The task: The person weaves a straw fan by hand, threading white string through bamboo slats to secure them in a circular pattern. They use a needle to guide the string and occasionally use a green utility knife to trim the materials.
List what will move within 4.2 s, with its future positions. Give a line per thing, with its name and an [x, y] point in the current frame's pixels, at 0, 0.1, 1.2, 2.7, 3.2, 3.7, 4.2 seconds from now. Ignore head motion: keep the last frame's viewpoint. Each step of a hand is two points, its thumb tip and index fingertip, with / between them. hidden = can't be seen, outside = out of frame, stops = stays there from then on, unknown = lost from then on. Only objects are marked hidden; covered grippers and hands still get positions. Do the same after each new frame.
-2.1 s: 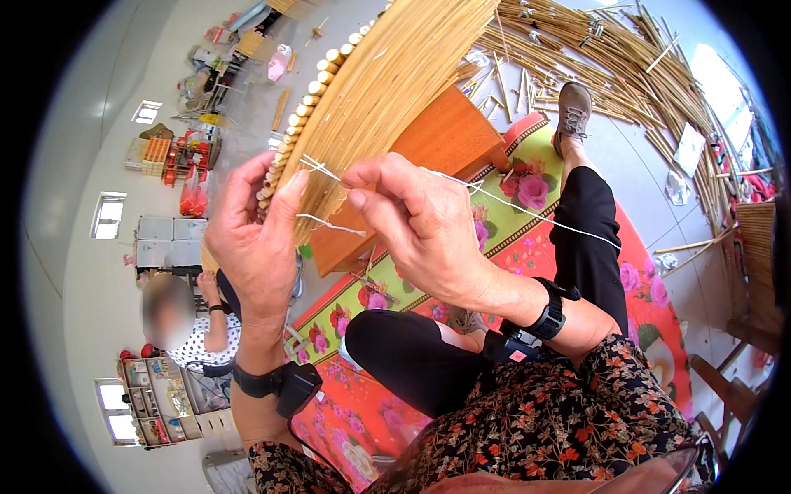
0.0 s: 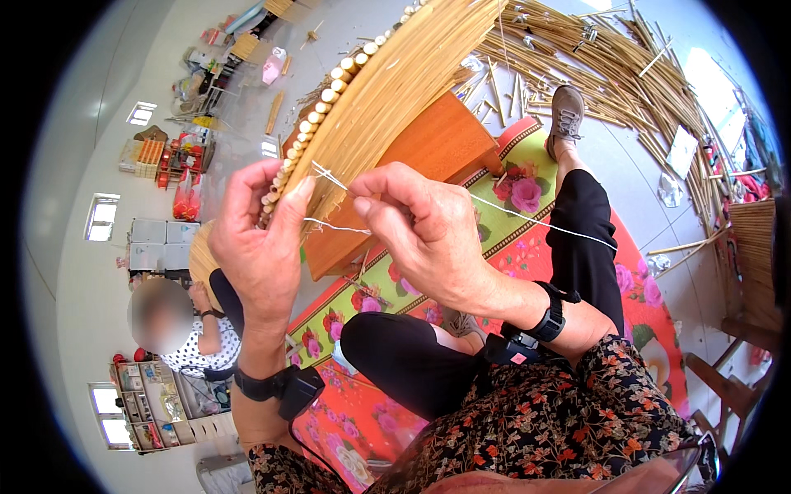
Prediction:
round woven straw panel: [386, 93] [386, 92] [384, 113] [466, 232] [460, 236] stops
long metal needle: [337, 183] [339, 183] [350, 203] hidden hidden hidden hidden
white string: [519, 216] [520, 218] [526, 227] hidden hidden hidden [485, 302]
left hand: [303, 185]/[283, 166] [304, 186]/[285, 167] [324, 208]/[302, 197] [467, 338]/[470, 330] [463, 343]/[465, 338] [465, 343]/[469, 339] [455, 342]/[460, 337]
right hand: [370, 203]/[365, 195] [370, 202]/[365, 194] [375, 222]/[373, 217] [489, 322]/[480, 331] [483, 326]/[472, 333] stops

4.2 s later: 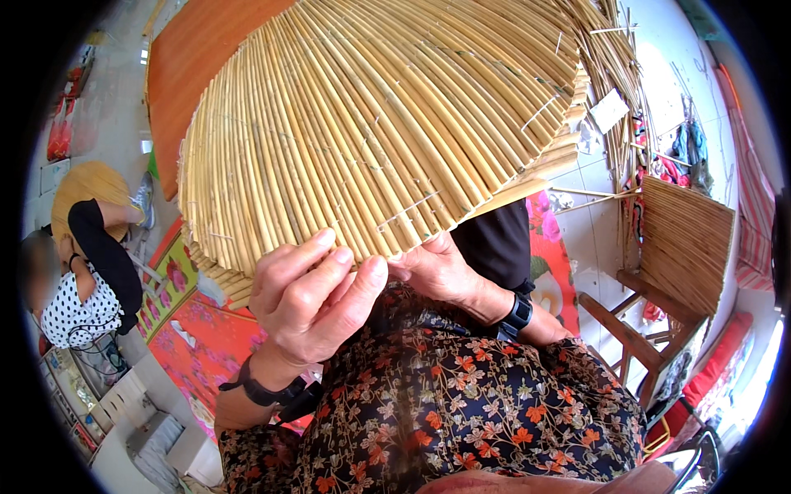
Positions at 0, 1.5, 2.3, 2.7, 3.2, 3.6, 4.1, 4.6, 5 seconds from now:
round woven straw panel: [377, 120] [361, 117] [354, 118] [353, 118] [353, 111] [348, 103] stops
long metal needle: hidden [354, 228] hidden hidden [374, 214] [374, 220] [447, 52] [394, 137] [401, 137]
white string: [398, 216] [412, 212] [468, 238] [468, 265] [452, 266] [334, 263] [358, 166] [239, 131] [266, 128]
left hand: [362, 271]/[375, 268] [374, 266]/[387, 256] [360, 263]/[374, 256] [363, 267]/[376, 256] [367, 266]/[381, 253] [385, 246]/[363, 214] [326, 199]/[343, 208] [149, 132]/[142, 105] [332, 227]/[323, 216]
right hand: [395, 247]/[378, 255] [400, 241]/[387, 235] [505, 244]/[503, 218] [387, 230]/[383, 221] [379, 215]/[386, 212] [363, 139]/[362, 165] [487, 2]/[471, 7] [403, 127]/[405, 133] [409, 130]/[411, 133]

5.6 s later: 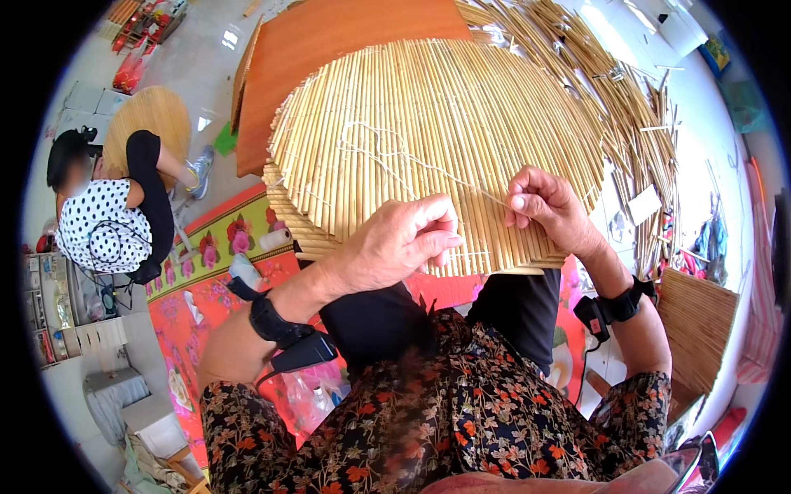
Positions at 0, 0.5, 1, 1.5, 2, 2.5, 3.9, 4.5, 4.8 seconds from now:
long metal needle: [499, 201] [502, 202] [526, 225] [580, 139] [659, 105] [656, 193] [567, 222] [563, 234] [565, 238]
white string: [395, 154] [394, 153] [356, 218] [389, 156] [469, 114] [198, 184] [271, 102] [352, 182] [352, 182]
left hand: [458, 238]/[440, 243] [426, 233]/[404, 223] [220, 221]/[213, 211] [225, 208]/[221, 207] [226, 188]/[221, 192] [122, 143]/[128, 139] [256, 53]/[276, 48] [396, 243]/[393, 235] [399, 234]/[393, 230]
right hand: [512, 197]/[513, 204] [520, 199]/[519, 205] [524, 188]/[520, 196] [590, 124]/[585, 129] [680, 118]/[676, 116] [661, 183]/[660, 184] [580, 214]/[576, 217] [577, 228]/[574, 230] [581, 232]/[577, 237]

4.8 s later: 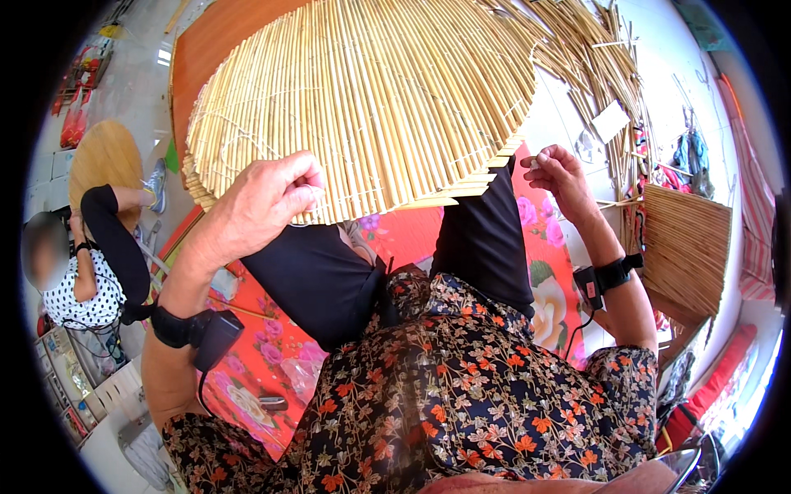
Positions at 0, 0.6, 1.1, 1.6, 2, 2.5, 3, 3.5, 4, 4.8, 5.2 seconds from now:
round woven straw panel: [358, 101] [358, 101] [358, 101] [358, 101] [358, 101] [358, 101] [358, 101] [358, 101] [358, 101] [372, 88] [385, 68]
long metal needle: [523, 162] [497, 230] [511, 205] [514, 196] [520, 183] [514, 190] stops
white string: [251, 154] [254, 159] [304, 200] [301, 196] [301, 196] [292, 203] [273, 213] [289, 202] [275, 208] [289, 158] [289, 158]
dark-handled pruning shears: hidden hidden hidden hidden hidden [515, 293] [515, 293] [524, 282] [532, 272] hidden hidden
left hand: [315, 196]/[309, 194] [308, 200]/[303, 196] [302, 201]/[299, 202] [304, 197]/[301, 199] [302, 197]/[301, 198] [288, 199]/[289, 198] [270, 203]/[271, 201] [286, 203]/[288, 200] [274, 202]/[275, 199] [264, 312]/[261, 305] [389, 332]/[389, 330]
right hand: [543, 154]/[540, 160] [501, 235]/[505, 235] [509, 223]/[510, 226] [508, 213]/[506, 218] [510, 201]/[507, 204] [543, 192]/[537, 190] [503, 295]/[513, 305] [519, 288]/[522, 290] [536, 271]/[538, 268] [610, 111]/[552, 104] [568, 115]/[549, 115]

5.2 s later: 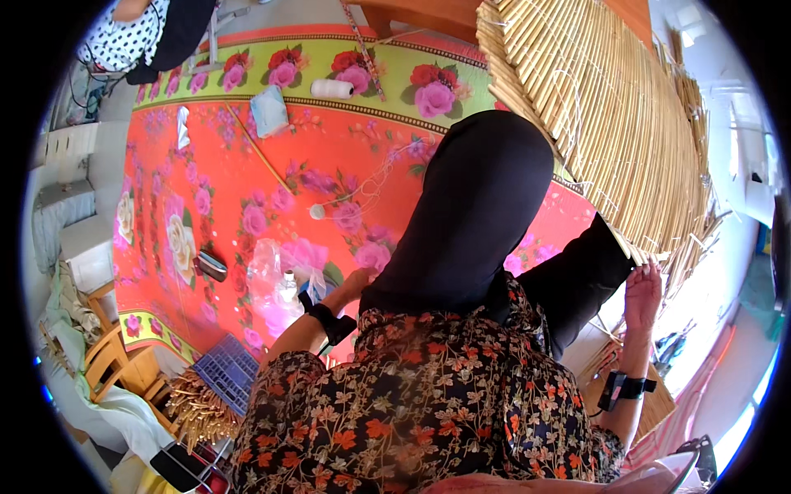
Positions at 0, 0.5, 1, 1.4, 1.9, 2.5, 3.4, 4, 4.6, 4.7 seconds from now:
round woven straw panel: [599, 117] [613, 108] [614, 107] [616, 113] [617, 118] [617, 114] [639, 120] [604, 9] [610, 30] [620, 40]
left hand: [379, 281]/[378, 278] [387, 311]/[388, 314] [351, 244]/[349, 249] [332, 207]/[325, 213] [366, 131]/[335, 93] [599, 168]/[628, 151] [621, 153]/[649, 135] [567, 51]/[565, 18] [568, 63]/[581, 39] [576, 70]/[594, 49]
right hand: [659, 269]/[651, 258] [668, 263]/[662, 254] [666, 262]/[662, 251] [666, 261]/[660, 254] [669, 258]/[663, 255] [675, 242]/[669, 243] [471, 351]/[467, 351] [432, 350]/[428, 348] [447, 342]/[441, 340] [461, 345]/[457, 345]

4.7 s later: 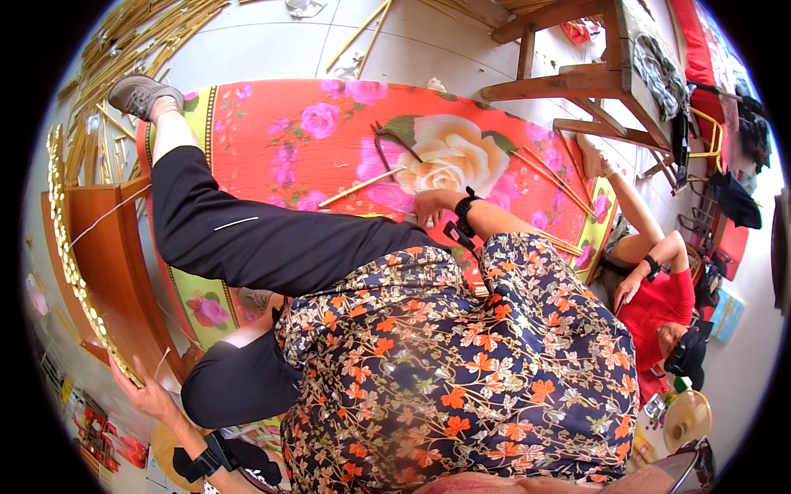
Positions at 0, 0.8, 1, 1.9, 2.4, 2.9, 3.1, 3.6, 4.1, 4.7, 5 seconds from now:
round woven straw panel: [72, 266] [79, 270] [75, 279] [91, 282] [118, 320] [126, 353] [118, 361] [109, 348] [121, 368] [134, 331] [135, 363]
dark-handled pruning shears: [388, 142] [388, 142] [388, 142] [388, 142] [388, 142] [388, 142] [364, 148] [283, 165] [143, 215] [117, 237] [115, 253]
left hand: [131, 360]/[110, 355] [134, 362]/[113, 357] [133, 369]/[111, 363] [146, 374]/[121, 367] [186, 386]/[149, 376] [198, 409]/[163, 396] [176, 401]/[157, 383] [153, 319]/[121, 294] [223, 372]/[184, 371] [208, 425]/[193, 370] [193, 395]/[181, 372]
right hand: [420, 225]/[423, 225] [363, 238]/[347, 234] [368, 254]/[351, 252] [365, 179]/[358, 170] [374, 166]/[379, 161] [373, 177]/[380, 174] [373, 171]/[377, 171] [305, 148]/[310, 148] [160, 188]/[172, 187] [115, 215]/[130, 208] [122, 226]/[134, 224]

